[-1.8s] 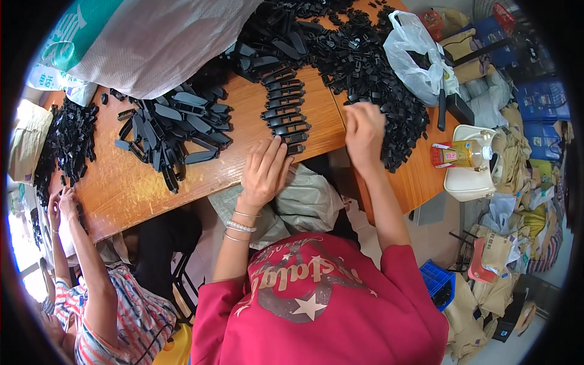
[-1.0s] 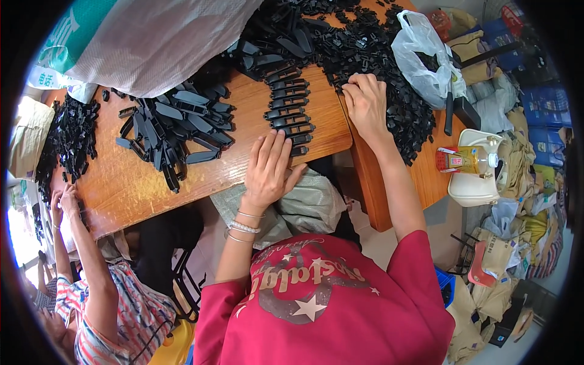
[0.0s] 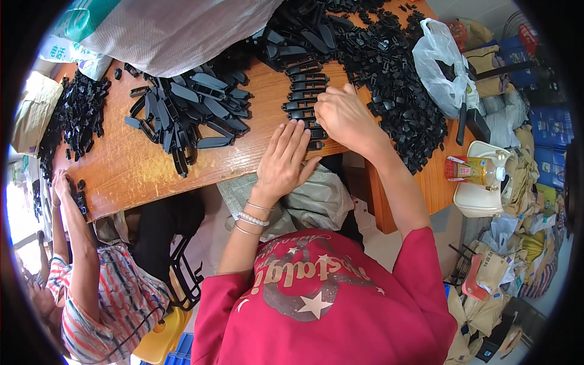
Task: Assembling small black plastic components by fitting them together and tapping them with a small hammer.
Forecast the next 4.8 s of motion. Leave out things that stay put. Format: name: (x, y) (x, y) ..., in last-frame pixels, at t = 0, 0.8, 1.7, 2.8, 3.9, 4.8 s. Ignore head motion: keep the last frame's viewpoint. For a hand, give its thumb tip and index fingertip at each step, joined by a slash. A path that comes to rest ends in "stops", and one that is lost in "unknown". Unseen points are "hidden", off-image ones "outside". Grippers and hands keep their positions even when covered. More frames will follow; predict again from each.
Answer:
right hand: (319, 115)/(324, 117) (321, 121)/(328, 121) (325, 112)/(327, 107) (342, 92)/(346, 85) (316, 107)/(312, 102) (350, 75)/(353, 69)

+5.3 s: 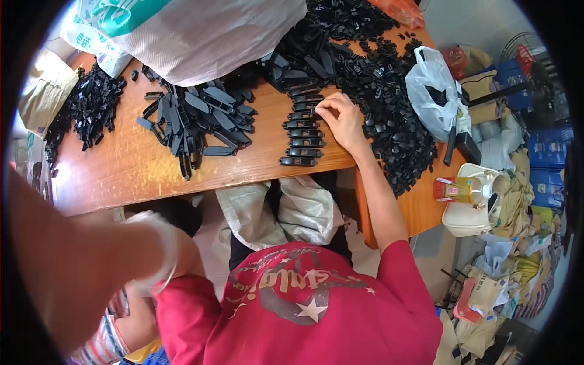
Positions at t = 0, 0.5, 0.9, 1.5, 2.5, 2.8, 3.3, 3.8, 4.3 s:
left hand: (125, 212)/(134, 182) (310, 137)/(310, 120) (308, 136)/(309, 120) (314, 140)/(310, 120) (324, 153)/(309, 113) (324, 151)/(310, 113) unknown
right hand: (332, 110)/(334, 109) (317, 112)/(323, 112) (316, 112)/(320, 111) (322, 108)/(327, 108) (327, 109)/(327, 104) (323, 110)/(325, 107) (326, 113)/(325, 108) (360, 91)/(356, 80) (343, 106)/(342, 101)

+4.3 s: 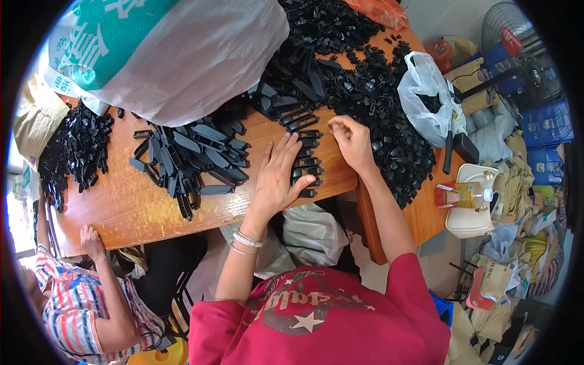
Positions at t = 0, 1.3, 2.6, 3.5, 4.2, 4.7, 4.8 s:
left hand: (316, 178)/(299, 142) (316, 159)/(302, 130) (311, 150)/(295, 120) (313, 153)/(293, 119) (311, 153)/(292, 118) (298, 160)/(286, 133) (301, 168)/(297, 146)
right hand: (333, 126)/(331, 120) (315, 125)/(314, 121) (337, 108)/(333, 100) (316, 123)/(313, 118) (324, 89)/(329, 91) (316, 147)/(312, 141) (312, 165)/(309, 156)

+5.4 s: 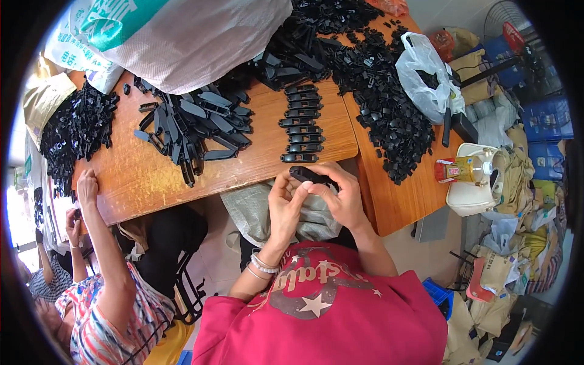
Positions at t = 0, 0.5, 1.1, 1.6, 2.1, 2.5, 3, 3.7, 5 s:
long black plastic housing: (313, 178) (338, 182) (308, 158) (315, 150) (322, 142) hidden hidden hidden hidden
left hand: (310, 181)/(309, 176) (320, 196)/(321, 173) (293, 181)/(295, 165) (296, 180)/(300, 161) (300, 175)/(301, 155) (300, 173)/(303, 153) (309, 174)/(305, 143) (319, 174)/(304, 133) (331, 167)/(308, 129)
right hand: (309, 188)/(308, 171) (369, 156)/(339, 166) (356, 137)/(337, 169) (367, 128)/(343, 159) (371, 121)/(349, 152) (345, 115)/(332, 148) (337, 105)/(326, 138) (355, 84)/(338, 117) (353, 72)/(338, 103)

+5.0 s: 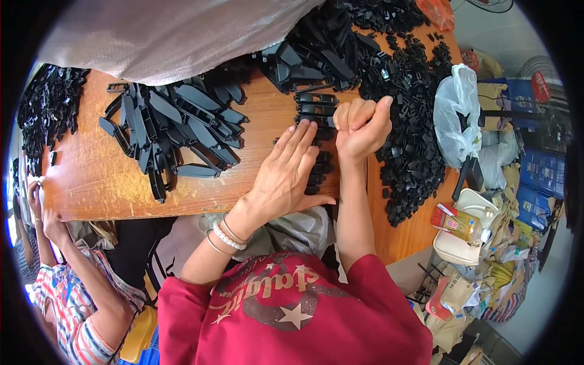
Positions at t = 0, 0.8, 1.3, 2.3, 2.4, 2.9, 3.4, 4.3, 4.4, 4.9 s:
row of black plastic housings: (319, 133) (319, 133) (319, 133) (319, 133) (314, 157) (305, 199) hidden hidden hidden hidden
long black plastic housing: hidden hidden hidden (355, 173) (349, 180) (317, 212) (288, 240) (292, 237) (291, 239) (296, 234)
white woven sack: (285, 235) (285, 235) (285, 235) (285, 235) (285, 235) (273, 225) (269, 253) stops
left hand: (330, 200)/(314, 149) (340, 190)/(316, 135) (342, 182)/(312, 133) (339, 173)/(324, 115) (339, 167)/(331, 106) (317, 208)/(319, 157) (294, 251)/(279, 211) (288, 228)/(314, 224) (288, 229)/(316, 227) (294, 227)/(307, 213)
right hand: (393, 98)/(361, 131) (379, 78)/(354, 114) (390, 73)/(357, 104) (412, 156)/(382, 188) (337, 203)/(325, 230) (309, 196)/(322, 175) (293, 228)/(282, 215) (398, 219)/(399, 219) (385, 222)/(387, 219) (321, 240)/(324, 236)

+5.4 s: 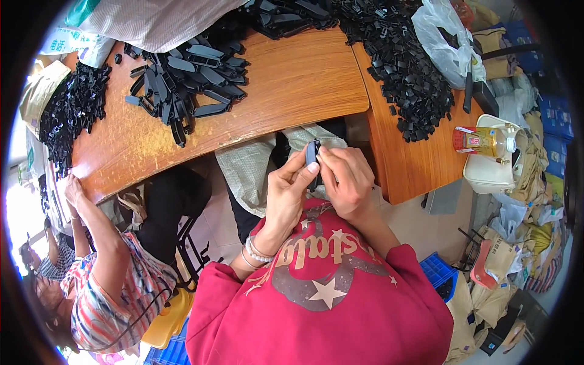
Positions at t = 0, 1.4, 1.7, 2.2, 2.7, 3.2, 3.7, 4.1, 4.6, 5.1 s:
long black plastic housing: (312, 162) (311, 78) stops
long black plastic housing: (212, 109) (203, 122) (237, 120) (287, 145) (306, 151) (310, 155) (306, 154) (306, 155) (298, 131) (306, 83)
left hand: (314, 164)/(317, 144) (203, 125)/(201, 120) (226, 121)/(237, 111) (275, 131)/(294, 130) (298, 138)/(316, 142) (301, 141)/(322, 142) (295, 145)/(316, 151) (301, 154)/(306, 138) (261, 134)/(272, 136) (221, 113)/(222, 97)
right hand: (323, 159)/(323, 148) (411, 129)/(413, 126) (403, 138)/(409, 134) (395, 128)/(402, 122) (425, 135)/(431, 123) (372, 135)/(371, 118) (319, 148)/(320, 132) (318, 156)/(317, 139) (313, 135)/(314, 122) (389, 115)/(391, 113)

